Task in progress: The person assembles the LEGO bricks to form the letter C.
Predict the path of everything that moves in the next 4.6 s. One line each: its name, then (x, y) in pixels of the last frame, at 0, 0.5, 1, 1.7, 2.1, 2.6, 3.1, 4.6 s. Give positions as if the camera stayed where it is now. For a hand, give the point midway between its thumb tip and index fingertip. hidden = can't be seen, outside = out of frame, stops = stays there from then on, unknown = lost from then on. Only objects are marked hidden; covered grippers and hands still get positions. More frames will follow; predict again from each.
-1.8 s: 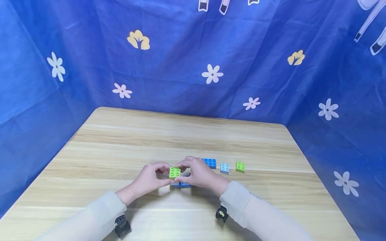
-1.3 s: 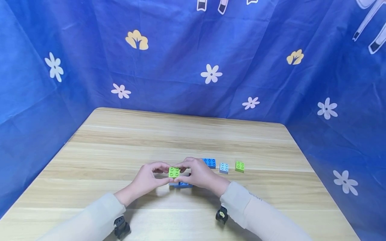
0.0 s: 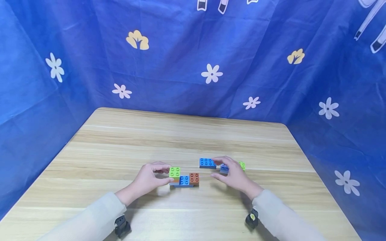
light blue square brick: (224, 169) (224, 169) (225, 167) (219, 161) (202, 162) (184, 165) (176, 168) (175, 171)
right hand: (202, 168) (214, 168) (213, 169) (207, 162) (191, 163) (172, 167) (164, 170) (161, 173)

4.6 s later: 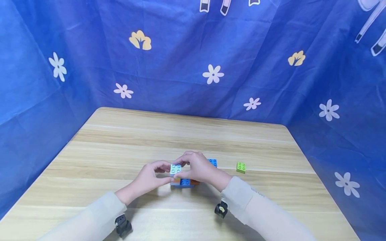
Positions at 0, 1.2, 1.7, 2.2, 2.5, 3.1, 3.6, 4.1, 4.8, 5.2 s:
long blue brick: (212, 163) (212, 163) (212, 163) (208, 163) (208, 162) (196, 155) (189, 162) (186, 165) stops
left hand: (164, 174) (164, 172) (164, 172) (164, 172) (164, 172) (163, 172) (163, 172) (164, 172) (165, 171) (169, 168)
right hand: (162, 172) (178, 165) (192, 161) (197, 164) (197, 163) (186, 157) (178, 164) (175, 168) stops

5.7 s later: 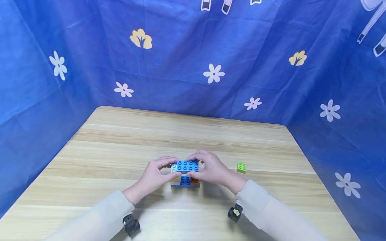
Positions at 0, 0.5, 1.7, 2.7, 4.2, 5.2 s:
lime green square brick: (241, 167) (241, 167) (241, 167) (232, 165) (198, 172) (198, 172)
right hand: (176, 168) (186, 169) (226, 165) (221, 167) (187, 173) (186, 173)

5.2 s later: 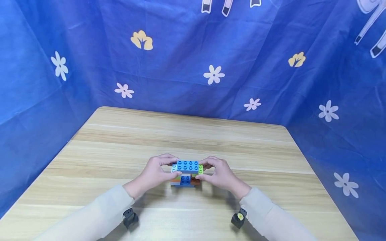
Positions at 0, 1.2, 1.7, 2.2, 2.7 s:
long blue brick: (188, 167) (188, 167) (188, 167) (188, 167) (191, 157)
left hand: (170, 168) (170, 168) (166, 171) (163, 174) (166, 170)
right hand: (187, 173) (186, 172) (187, 172) (188, 171) (191, 164)

